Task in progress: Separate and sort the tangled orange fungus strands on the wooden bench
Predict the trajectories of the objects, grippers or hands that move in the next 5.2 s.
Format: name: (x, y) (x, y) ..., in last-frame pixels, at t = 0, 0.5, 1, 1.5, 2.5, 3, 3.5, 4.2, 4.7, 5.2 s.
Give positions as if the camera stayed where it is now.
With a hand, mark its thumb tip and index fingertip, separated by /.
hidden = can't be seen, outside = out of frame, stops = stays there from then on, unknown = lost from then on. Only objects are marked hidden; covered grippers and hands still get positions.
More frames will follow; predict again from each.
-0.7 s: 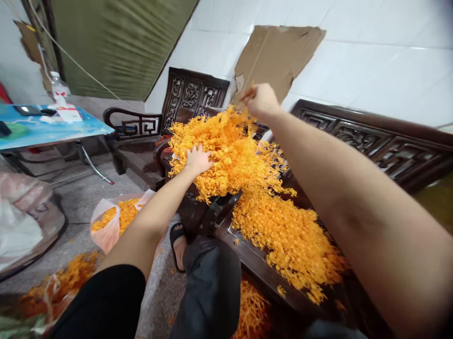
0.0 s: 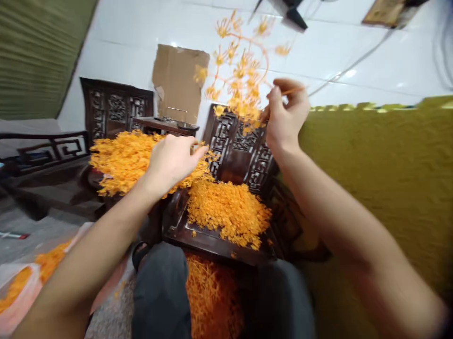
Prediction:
orange branching sprig: (207, 159) (243, 181) (243, 201) (271, 206) (240, 213) (233, 214) (223, 209) (231, 223) stops
left hand: (202, 151)/(193, 148) (247, 185)/(243, 186) (238, 196)/(234, 194) (243, 207)/(242, 207) (234, 205)/(234, 207) (230, 203)/(227, 205) (228, 199)/(224, 201) (235, 208)/(230, 210) (234, 212)/(229, 213) (237, 217)/(232, 218)

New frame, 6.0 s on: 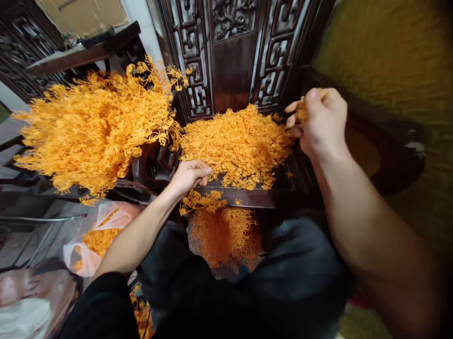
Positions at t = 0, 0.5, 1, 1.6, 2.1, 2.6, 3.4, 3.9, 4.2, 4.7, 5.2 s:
orange branching sprig: (207, 190) (226, 186) (218, 178) (219, 177) (215, 191) (220, 187) (228, 182) (235, 202) (238, 219) stops
left hand: (216, 169)/(211, 174) (227, 177)/(223, 183) (217, 171)/(217, 177) (224, 166)/(225, 172) (225, 165)/(225, 173) unknown
right hand: (290, 102)/(283, 109) (256, 106)/(258, 125) (225, 130)/(230, 144) (216, 136)/(219, 139) (262, 115)/(264, 122) (249, 119)/(256, 130) (232, 147)/(243, 153) (225, 165)/(228, 165) (240, 132)/(249, 139) (208, 192)/(213, 193) (228, 152)/(234, 158)

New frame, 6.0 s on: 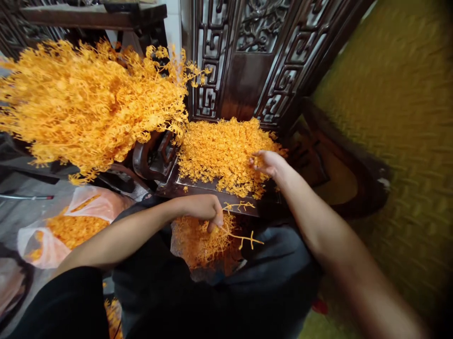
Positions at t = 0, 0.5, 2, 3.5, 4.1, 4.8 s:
orange branching sprig: (234, 226) (211, 159) (226, 180) (199, 195) (201, 206) (196, 183)
left hand: (222, 225)/(216, 232) (215, 150)/(221, 151) (239, 176)/(228, 177) (216, 189)/(207, 190) (208, 205)/(207, 211) (209, 177)/(209, 177)
right hand: (258, 137)/(261, 145) (278, 129)/(263, 145) (249, 138)/(248, 146) (259, 124)/(257, 137) unknown

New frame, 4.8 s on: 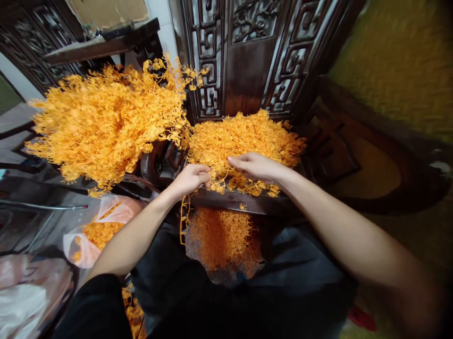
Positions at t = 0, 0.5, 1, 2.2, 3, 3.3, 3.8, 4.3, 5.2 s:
orange branching sprig: (202, 186) (199, 188) (200, 191) (202, 204) (198, 184) (203, 187) (214, 184) (201, 187) (208, 178)
left hand: (213, 179)/(214, 178) (209, 184)/(211, 179) (216, 183)/(215, 186) (215, 201)/(214, 204) (213, 164)/(211, 166) (224, 168)/(220, 167) (232, 173)/(228, 173) (228, 172)/(215, 166) (222, 167)/(212, 160)
right hand: (223, 161)/(241, 170) (240, 149)/(240, 150) (255, 124)/(261, 138) (270, 125)/(273, 130) unknown

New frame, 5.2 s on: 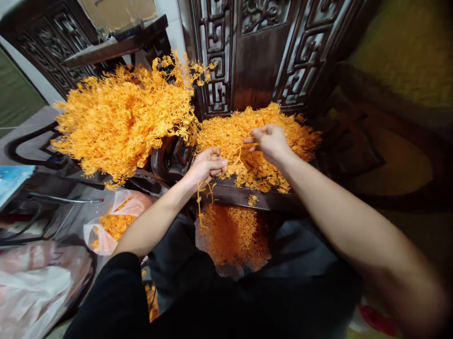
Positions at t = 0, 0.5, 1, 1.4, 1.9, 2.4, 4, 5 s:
orange branching sprig: (216, 174) (218, 175) (195, 200) (222, 257) hidden hidden hidden hidden
orange branching sprig: hidden hidden hidden hidden hidden hidden (153, 89) (179, 7)
left hand: (230, 162)/(220, 156) (230, 158)/(229, 156) (222, 178)/(223, 176) (228, 246)/(226, 249) (214, 213)/(212, 210) unknown
right hand: (253, 131)/(260, 133) (228, 158)/(242, 168) (267, 158)/(272, 161) (269, 138)/(274, 130) (253, 162)/(258, 151) (237, 178)/(243, 173) (163, 87)/(161, 73) unknown

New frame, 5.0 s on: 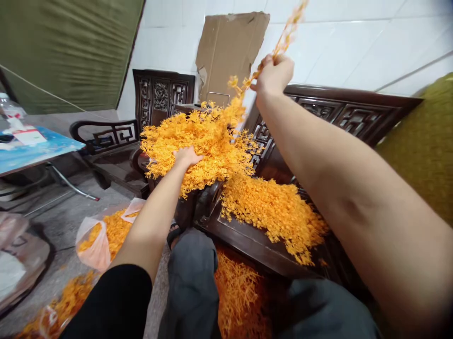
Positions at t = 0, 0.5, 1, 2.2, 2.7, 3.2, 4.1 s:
orange branching sprig: (303, 130) (342, 118) (307, 210) (279, 223) (276, 221) (285, 220) (302, 222)
left hand: (208, 155)/(192, 149) (204, 134)/(201, 129) (315, 222)/(303, 210) (292, 214)/(287, 211) (267, 211)/(268, 214) (284, 232)/(272, 227) (313, 228)/(300, 238)

